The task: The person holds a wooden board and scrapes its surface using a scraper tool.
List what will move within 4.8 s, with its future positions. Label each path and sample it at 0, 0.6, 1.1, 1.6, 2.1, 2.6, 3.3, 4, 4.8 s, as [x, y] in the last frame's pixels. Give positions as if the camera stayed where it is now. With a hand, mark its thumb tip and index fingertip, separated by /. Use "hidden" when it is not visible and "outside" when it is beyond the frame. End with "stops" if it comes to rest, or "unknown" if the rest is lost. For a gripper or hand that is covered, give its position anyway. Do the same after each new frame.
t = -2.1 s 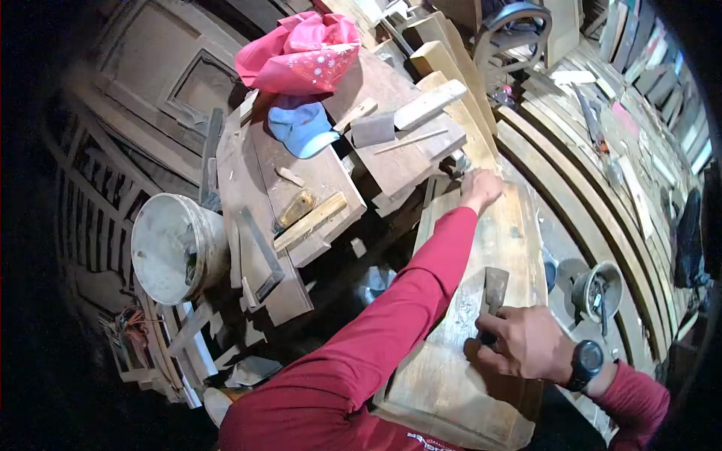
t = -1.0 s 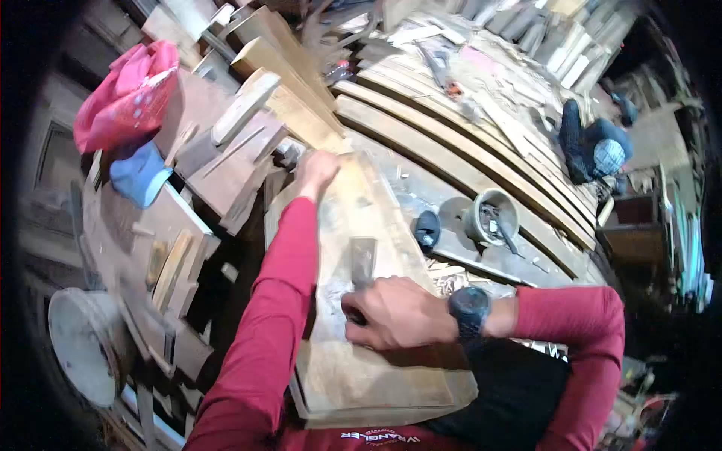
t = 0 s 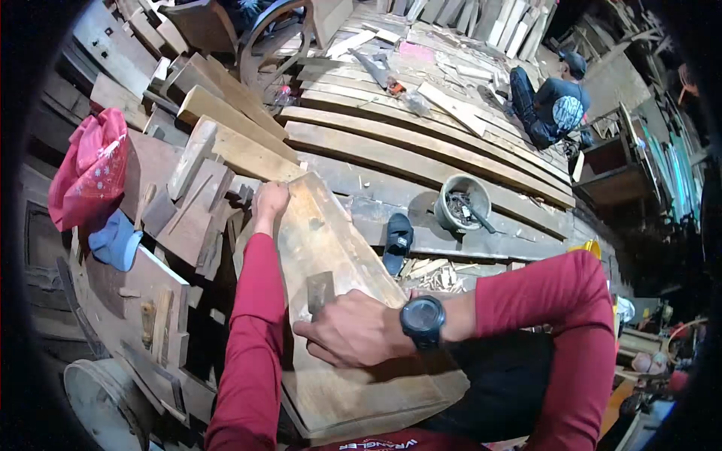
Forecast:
metal scraper with dark handle: [320, 298] [318, 280] [310, 283] [310, 264] [309, 285] [313, 273] [302, 289] [320, 276] [316, 301]
right hand: [316, 343]/[322, 331] [315, 320]/[321, 309] [328, 323]/[329, 309] [322, 296]/[316, 289] [329, 323]/[320, 308] [323, 308]/[315, 298] [319, 323]/[316, 311] [327, 317]/[317, 301] [319, 341]/[324, 324]

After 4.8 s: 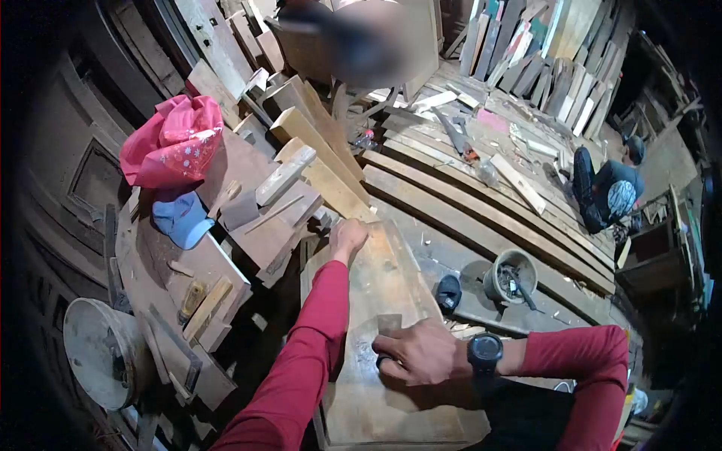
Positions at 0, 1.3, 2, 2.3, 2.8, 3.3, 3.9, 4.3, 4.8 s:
metal scraper with dark handle: [389, 328] [396, 315] [391, 315] [390, 321] [390, 317] [414, 304] [397, 305] [399, 310] [392, 321]
wide wooden board: [389, 336] [391, 343] [388, 342] [385, 346] [376, 355] [370, 352] [376, 350] [381, 344] [382, 348]
right hand: [383, 362]/[389, 349] [391, 351]/[386, 337] [390, 346]/[398, 336] [387, 351]/[391, 341] [394, 357]/[399, 348] [393, 349]/[403, 342] [397, 346]/[403, 336] [393, 346]/[400, 337] [392, 360]/[400, 350]

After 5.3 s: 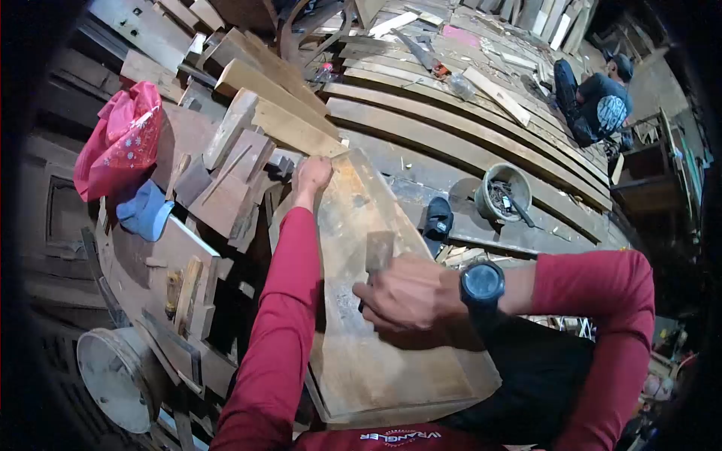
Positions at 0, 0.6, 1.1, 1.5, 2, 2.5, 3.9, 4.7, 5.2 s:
metal scraper with dark handle: [379, 256] [350, 243] [350, 298] [353, 283] [354, 249] [367, 289] [361, 297] [351, 282] [351, 260]
right hand: [370, 305]/[380, 292] [365, 290]/[370, 278] [362, 344]/[360, 324] [369, 331]/[371, 316] [378, 295]/[382, 286] [373, 343]/[382, 327] [364, 351]/[370, 332] [369, 338]/[372, 322] [373, 303]/[368, 292]

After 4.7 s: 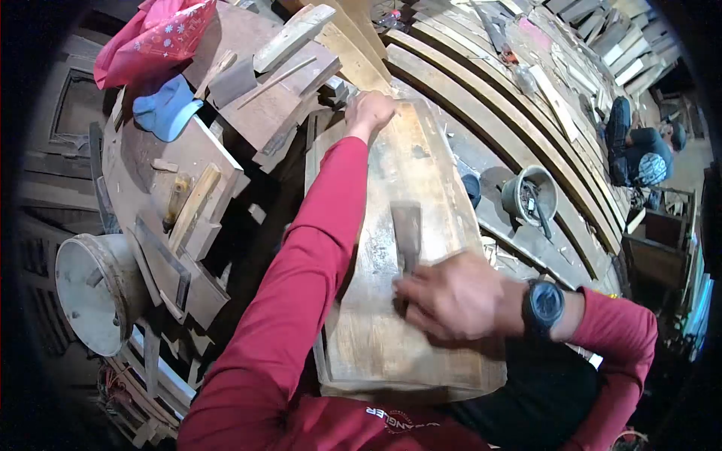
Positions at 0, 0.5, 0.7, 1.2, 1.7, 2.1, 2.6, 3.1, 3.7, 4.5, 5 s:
metal scraper with dark handle: [408, 239] [416, 215] [420, 240] [417, 233] [414, 233] [424, 204] [435, 205] [431, 225] [435, 236] [424, 234] [431, 216]
right hand: [413, 308]/[419, 289] [428, 270]/[425, 255] [425, 292]/[420, 278] [423, 303]/[433, 285] [427, 301]/[424, 278] [435, 260]/[442, 248] [439, 258]/[451, 246] [436, 281]/[445, 266] [439, 299]/[435, 276] [431, 301]/[435, 284] [439, 276]/[441, 262]

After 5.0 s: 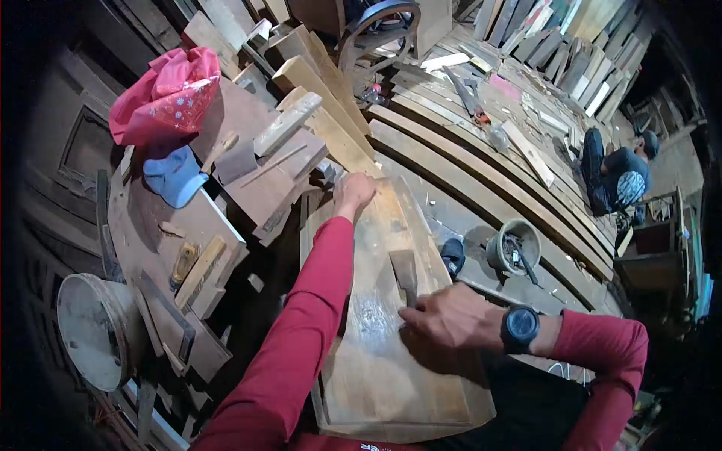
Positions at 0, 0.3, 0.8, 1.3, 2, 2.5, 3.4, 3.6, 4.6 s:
metal scraper with dark handle: [406, 278] [394, 272] [414, 309] [402, 269] [400, 274] [410, 310] [415, 300] [401, 273] [401, 274]
right hand: [416, 326]/[418, 315] [409, 318]/[417, 309] [401, 365]/[407, 351] [419, 318]/[423, 317] [415, 326]/[428, 321] [398, 363]/[412, 349] [407, 352]/[408, 337] [413, 327]/[422, 318] [413, 331]/[420, 320]

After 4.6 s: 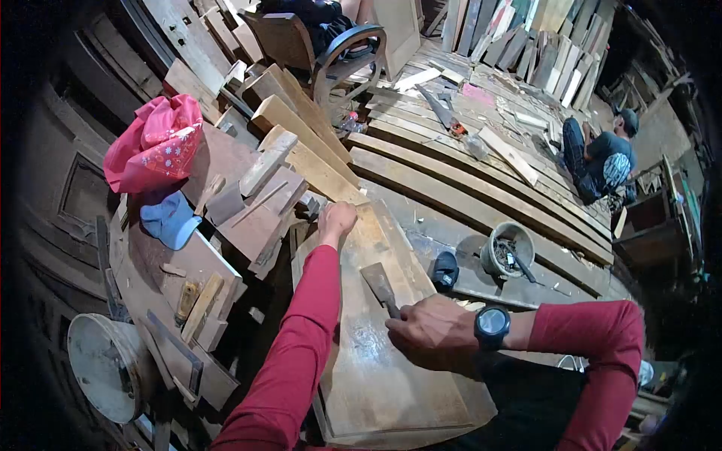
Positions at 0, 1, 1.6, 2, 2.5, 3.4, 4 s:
metal scraper with dark handle: [381, 290] [389, 286] [391, 306] [389, 280] [393, 312] [392, 300] [381, 288]
right hand: [398, 340]/[405, 330] [398, 335]/[406, 326] [393, 352]/[398, 341] [403, 329]/[410, 321] [389, 359]/[395, 349] [397, 346]/[398, 334] [398, 337]/[405, 327]

